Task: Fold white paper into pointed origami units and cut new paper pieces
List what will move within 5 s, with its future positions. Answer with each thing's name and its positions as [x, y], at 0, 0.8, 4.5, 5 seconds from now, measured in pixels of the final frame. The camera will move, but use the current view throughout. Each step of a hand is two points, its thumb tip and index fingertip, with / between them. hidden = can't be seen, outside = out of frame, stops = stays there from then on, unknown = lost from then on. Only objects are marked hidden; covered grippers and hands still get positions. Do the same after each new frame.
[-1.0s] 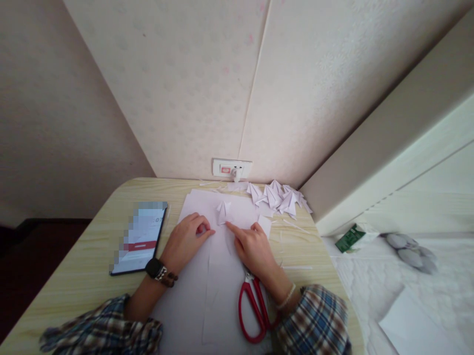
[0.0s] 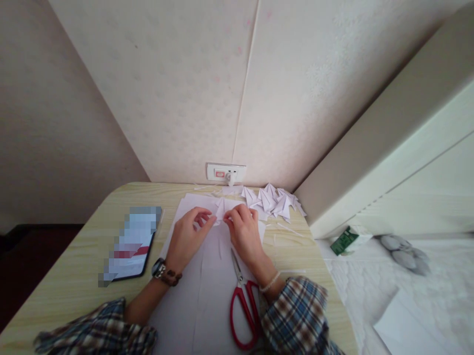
right hand: [221, 221]/[223, 211] [220, 221]/[224, 221] [222, 219]/[223, 210] [224, 218]/[225, 209]

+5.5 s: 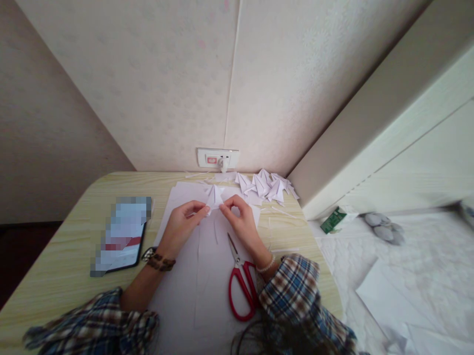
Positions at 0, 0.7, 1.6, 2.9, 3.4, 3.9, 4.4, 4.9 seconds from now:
white folded origami unit: [214, 197] [214, 199] [214, 200] [211, 198] [216, 197] [216, 198] [211, 212] [213, 211]
left hand: [210, 206]/[208, 200] [211, 207]/[210, 201] [211, 208]/[210, 201] [212, 208]/[209, 202] [209, 206]/[207, 200] [209, 208]/[207, 201] [194, 212]/[191, 204] [196, 246]/[206, 239]

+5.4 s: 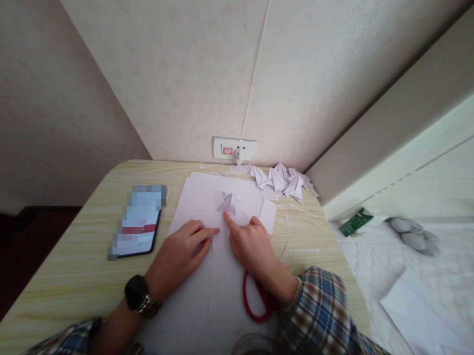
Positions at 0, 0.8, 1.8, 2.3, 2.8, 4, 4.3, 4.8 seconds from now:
white folded origami unit: [227, 204] [227, 201] [222, 194] [214, 193] stops
left hand: [209, 237]/[219, 232] [208, 236]/[218, 232] [207, 236]/[220, 231] [207, 236]/[220, 232] [207, 235]/[220, 233] [193, 221]/[203, 220] stops
right hand: [233, 234]/[224, 214] [231, 207]/[232, 206] [240, 216]/[229, 202] [238, 213]/[224, 199] [232, 218]/[228, 206] [233, 213]/[229, 202] [239, 203]/[226, 195] [233, 210]/[232, 199]

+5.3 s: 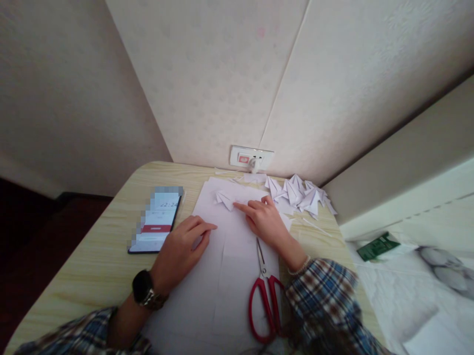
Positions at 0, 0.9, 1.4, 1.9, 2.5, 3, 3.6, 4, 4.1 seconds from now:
white folded origami unit: [224, 200] [219, 196] [217, 191] [222, 196] [315, 199] [310, 197] [313, 201] stops
left hand: [208, 230]/[216, 230] [207, 229]/[216, 229] [207, 231]/[218, 230] [207, 229]/[216, 230] [224, 216]/[229, 218] [227, 207]/[224, 202] [227, 216]/[223, 209] [232, 235]/[227, 228] [234, 238]/[230, 232]
right hand: [246, 213]/[234, 204] [240, 216]/[239, 206] [236, 210]/[236, 199] [227, 190]/[231, 182] [314, 189]/[320, 185] [305, 192]/[311, 188] [280, 216]/[283, 207] [244, 250]/[240, 223] [241, 253]/[237, 226]

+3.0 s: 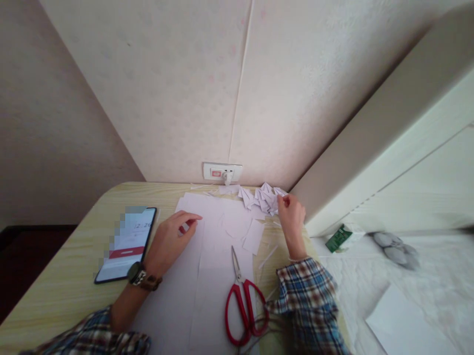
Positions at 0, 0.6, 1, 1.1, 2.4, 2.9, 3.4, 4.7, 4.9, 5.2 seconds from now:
rectangular white paper strip: [216, 290] [216, 290] [216, 290] [216, 290] [216, 290] [216, 290] [216, 290] [222, 282] [223, 278] [218, 270]
left hand: [201, 221]/[199, 217] [202, 229]/[199, 224] [207, 247]/[203, 241] [210, 250]/[206, 245] [209, 225]/[208, 213] [210, 230]/[208, 221] [204, 242]/[202, 235] [208, 243]/[206, 243] [214, 245]/[215, 237] [216, 240]/[215, 232]
right hand: [273, 198]/[278, 194] [253, 223]/[256, 214] [220, 260]/[215, 235] [217, 264]/[212, 238] [226, 255]/[215, 239] [225, 256]/[214, 241] [226, 254]/[215, 241] [232, 250]/[219, 238] stops

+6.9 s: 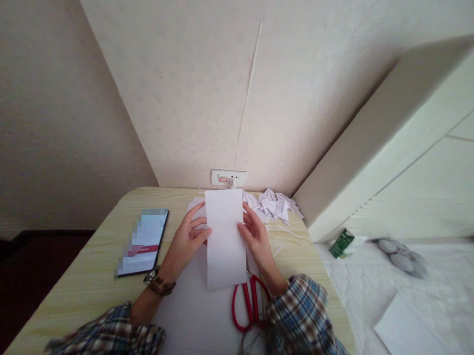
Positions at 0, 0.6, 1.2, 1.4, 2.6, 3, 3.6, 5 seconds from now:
rectangular white paper strip: [226, 238] [225, 245] [214, 246] [214, 250] [219, 271] [217, 274] [215, 276] [213, 276]
left hand: [216, 222]/[207, 205] [213, 223]/[214, 218] [218, 224]/[215, 223] [221, 231]/[217, 232] [233, 244]/[228, 252] [234, 240]/[228, 251] [235, 239]/[226, 253] [233, 244]/[233, 241]
right hand: [237, 222]/[240, 203] [241, 229]/[230, 211] [235, 241]/[216, 228] [236, 234]/[227, 223] [237, 222]/[243, 232] [237, 220]/[234, 217] [241, 218]/[239, 210] unknown

